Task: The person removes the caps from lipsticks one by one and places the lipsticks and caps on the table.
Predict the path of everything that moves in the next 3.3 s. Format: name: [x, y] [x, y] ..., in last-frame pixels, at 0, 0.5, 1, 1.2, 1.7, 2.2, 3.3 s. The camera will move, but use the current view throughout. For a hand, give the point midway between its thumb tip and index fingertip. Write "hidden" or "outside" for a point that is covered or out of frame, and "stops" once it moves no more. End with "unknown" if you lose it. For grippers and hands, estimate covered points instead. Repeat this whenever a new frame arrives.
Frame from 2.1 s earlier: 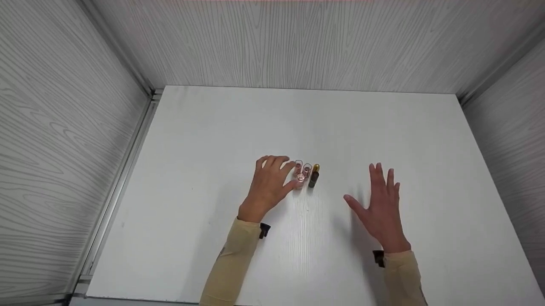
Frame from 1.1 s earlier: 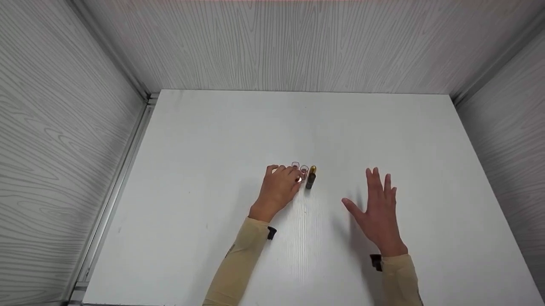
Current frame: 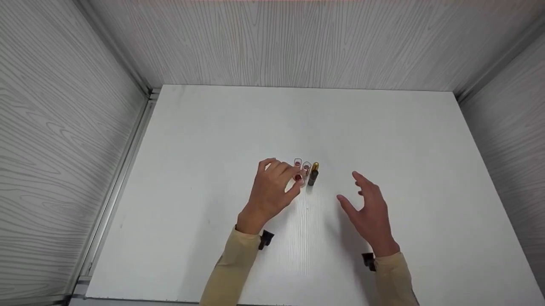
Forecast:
dark red lipstick with pink base: [300, 180] [309, 189] [314, 197] [316, 202] [316, 206] stops
clear pink lipstick cap: [298, 178] [306, 186] [311, 195] [314, 199] [312, 203] stops
left hand: [297, 173] [304, 181] [310, 189] [312, 194] [310, 197] [309, 199] [308, 202]
right hand: [342, 181] [320, 193] [313, 198] [312, 201] [312, 207] stops

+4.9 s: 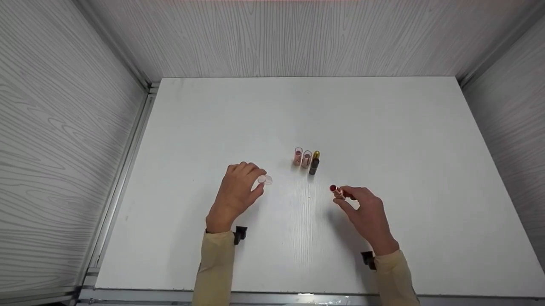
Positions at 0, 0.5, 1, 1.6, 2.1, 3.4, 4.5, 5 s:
dark red lipstick with pink base: [337, 192] [338, 193] [338, 194] [338, 194] [337, 194] [328, 195] [321, 202] [314, 196]
left hand: [260, 174] [255, 178] [256, 182] [257, 182] [258, 181] [301, 185] [313, 197] [305, 192]
right hand: [333, 192] [334, 193] [333, 194] [333, 194] [333, 195] [324, 195] stops

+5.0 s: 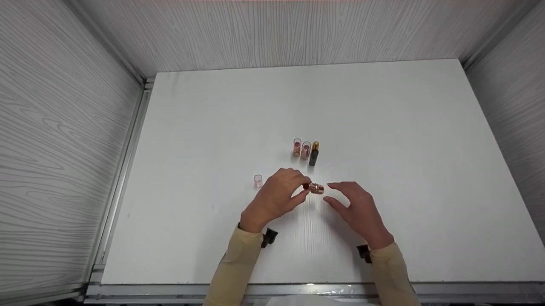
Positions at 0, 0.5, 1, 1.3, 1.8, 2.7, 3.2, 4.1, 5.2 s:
dark red lipstick with pink base: [314, 188] [294, 177] [281, 172] [276, 175] [271, 178] stops
left hand: [305, 184] [287, 173] [275, 168] [273, 170] [269, 173] [270, 171] [276, 155] [297, 140] [294, 144]
right hand: [323, 189] [326, 184] [328, 187] [328, 187] [330, 188] [331, 187] [331, 188] [338, 188] [329, 185]

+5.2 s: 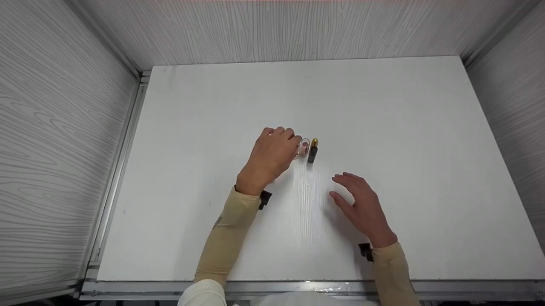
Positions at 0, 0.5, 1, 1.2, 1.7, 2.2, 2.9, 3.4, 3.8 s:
red lipstick with rose-gold tube: [297, 154] [311, 172] [325, 190] [324, 192] [323, 194] [335, 190] stops
clear square lipstick cap: hidden hidden [322, 185] [321, 188] [316, 191] [310, 180] [301, 165] [295, 166] [290, 173]
left hand: [294, 141] [308, 163] [321, 183] [320, 187] [314, 188] [302, 175] [295, 160] [290, 160] [288, 163]
right hand: [329, 183] [323, 183] [319, 188] [320, 192] [320, 194] [331, 191] stops

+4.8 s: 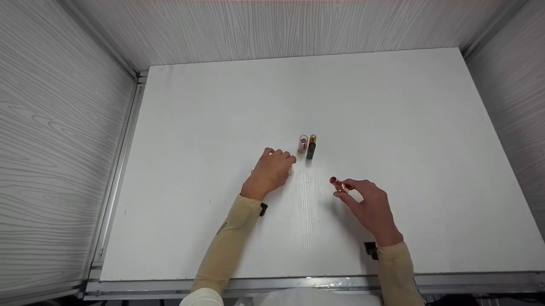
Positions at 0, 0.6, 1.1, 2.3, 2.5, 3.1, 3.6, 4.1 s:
red lipstick with rose-gold tube: [339, 185] [336, 185] [331, 187] [326, 192] [326, 191] [308, 169] [302, 165] [301, 167]
left hand: [288, 161] [293, 151] [306, 160] [315, 186] [315, 185] [301, 165] [299, 158] [296, 160]
right hand: [335, 187] [333, 187] [327, 188] [322, 192] [321, 190] [331, 181] stops

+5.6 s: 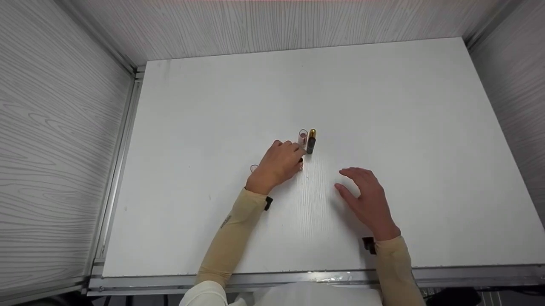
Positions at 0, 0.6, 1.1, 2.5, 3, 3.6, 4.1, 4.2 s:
pink lipstick with rounded clear cap: [302, 138] [302, 138] [305, 138] [310, 145] [328, 165] [337, 176] [333, 178] [333, 178]
left hand: [299, 154] [297, 137] [302, 132] [306, 135] [324, 158] [330, 170] [325, 172] [324, 172]

